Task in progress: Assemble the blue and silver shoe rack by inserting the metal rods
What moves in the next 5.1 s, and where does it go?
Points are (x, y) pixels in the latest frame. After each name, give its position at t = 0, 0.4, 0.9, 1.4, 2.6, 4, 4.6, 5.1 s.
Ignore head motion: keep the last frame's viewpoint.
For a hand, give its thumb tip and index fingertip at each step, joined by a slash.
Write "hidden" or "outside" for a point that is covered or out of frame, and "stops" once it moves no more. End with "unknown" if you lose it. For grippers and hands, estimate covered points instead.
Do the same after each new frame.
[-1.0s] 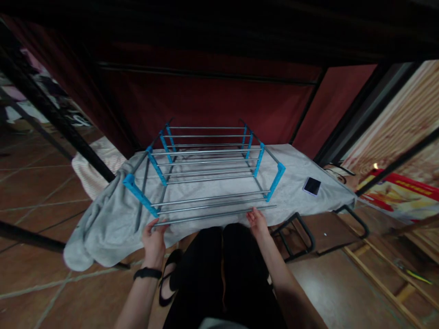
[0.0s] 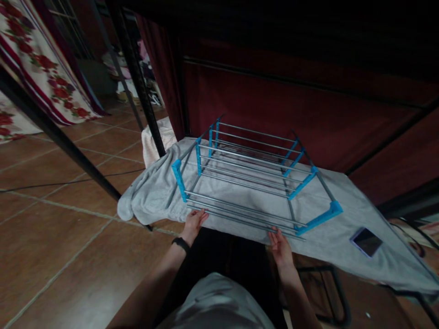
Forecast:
long silver metal rod: (244, 222) (242, 223) (232, 224) (219, 221) (262, 217) (251, 224) stops
left hand: (205, 211)/(201, 212) (207, 213)/(203, 212) (216, 217)/(214, 216) (227, 223)/(226, 222) (248, 220)/(252, 216) (218, 219)/(221, 217) (204, 213)/(207, 213) (203, 213)/(208, 212)
right hand: (278, 232)/(279, 233) (278, 233)/(277, 232) (267, 238)/(267, 236) (259, 239)/(257, 237) (261, 236)/(258, 234) (287, 230)/(285, 231) (285, 232)/(284, 234) unknown

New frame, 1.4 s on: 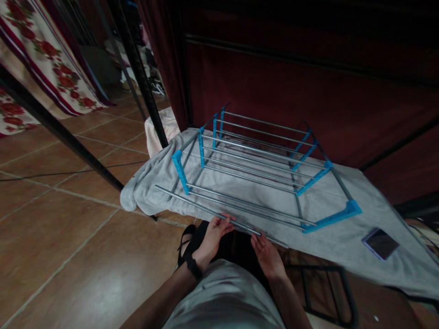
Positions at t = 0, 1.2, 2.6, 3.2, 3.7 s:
long silver metal rod: (221, 216) (267, 214) (255, 220) stops
left hand: (229, 219)/(228, 218) (252, 217)/(256, 213) (220, 214)/(223, 212) (206, 207)/(209, 206) (205, 207)/(210, 206)
right hand: (263, 236)/(261, 234) (266, 234)/(262, 231) (293, 228)/(291, 229) (291, 230)/(290, 232) unknown

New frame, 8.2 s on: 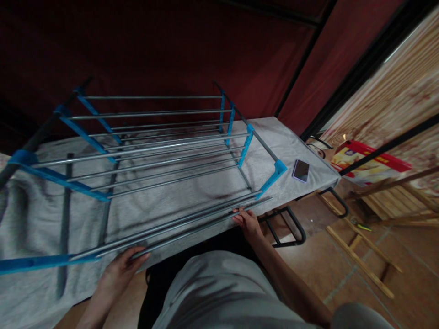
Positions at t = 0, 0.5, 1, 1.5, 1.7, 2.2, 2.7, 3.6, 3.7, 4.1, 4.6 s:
long silver metal rod: (204, 226) (202, 227) (195, 230) (191, 232) (190, 233) (195, 231) stops
left hand: (146, 256)/(143, 251) (165, 251)/(167, 242) (165, 250)/(167, 240) (183, 243)/(185, 236) (190, 239)/(194, 233) (197, 236)/(201, 227) (197, 234)/(199, 229) (195, 235)/(196, 229) (193, 236)/(194, 231) (192, 236)/(193, 230) (187, 239)/(189, 235)

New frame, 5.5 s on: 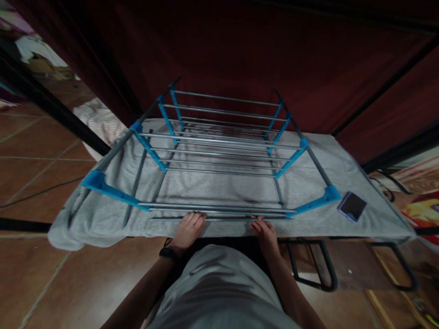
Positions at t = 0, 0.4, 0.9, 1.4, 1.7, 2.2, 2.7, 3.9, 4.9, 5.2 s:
long silver metal rod: (221, 218) (223, 220) (225, 221) (225, 221) (220, 222) (212, 221) (212, 219) (219, 219) stops
left hand: (204, 224)/(207, 218) (203, 224)/(207, 218) (203, 225)/(208, 218) (202, 225)/(208, 218) (198, 225)/(203, 221) (194, 226)/(197, 218) (194, 226)/(197, 218) (191, 224)/(195, 218) stops
right hand: (259, 219)/(260, 221) (258, 220)/(260, 221) (259, 223)/(261, 222) (259, 222)/(260, 222) (261, 225)/(261, 223) (270, 220)/(272, 222) (273, 219)/(274, 220) (271, 222)/(274, 223) (267, 221)/(269, 223) (268, 220)/(270, 224)

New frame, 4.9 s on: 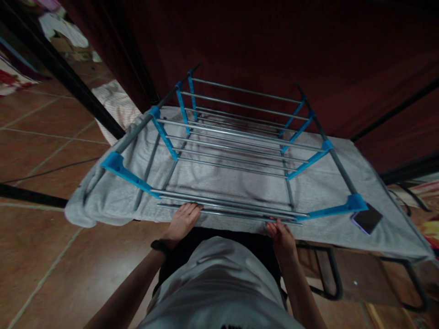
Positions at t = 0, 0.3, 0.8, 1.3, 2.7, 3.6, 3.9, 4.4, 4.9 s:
left hand: (200, 215)/(204, 209) (199, 215)/(203, 210) (200, 214)/(204, 209) (201, 215)/(208, 211) (204, 216)/(211, 210) (198, 214)/(204, 208) (181, 211)/(186, 206) (178, 212)/(178, 206) (171, 203)/(169, 199)
right hand: (276, 221)/(278, 223) (277, 220)/(279, 224) (272, 221)/(274, 220) (271, 219)/(273, 222) (263, 221)/(265, 220) (267, 221)/(269, 220) stops

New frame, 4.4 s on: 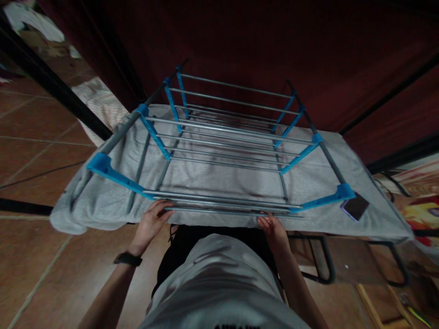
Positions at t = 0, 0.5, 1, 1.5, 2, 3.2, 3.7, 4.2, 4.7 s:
long silver metal rod: (230, 213) (226, 211) (217, 214) (185, 209) (153, 191) (260, 212) (230, 211) (230, 210) (223, 210)
left hand: (174, 212)/(173, 206) (165, 203)/(163, 199) (180, 207)/(179, 206) (210, 212)/(211, 208) (235, 212)/(235, 202) (234, 215)/(245, 208) (220, 216)/(225, 210) (207, 214)/(209, 209) (200, 213)/(200, 210)
right hand: (268, 214)/(268, 216) (265, 214)/(265, 215) (259, 215)/(258, 214) (247, 217)/(246, 215) (245, 215)/(240, 212) (252, 216)/(250, 213) (253, 215)/(253, 211) (259, 213)/(260, 210) (270, 211)/(271, 209)

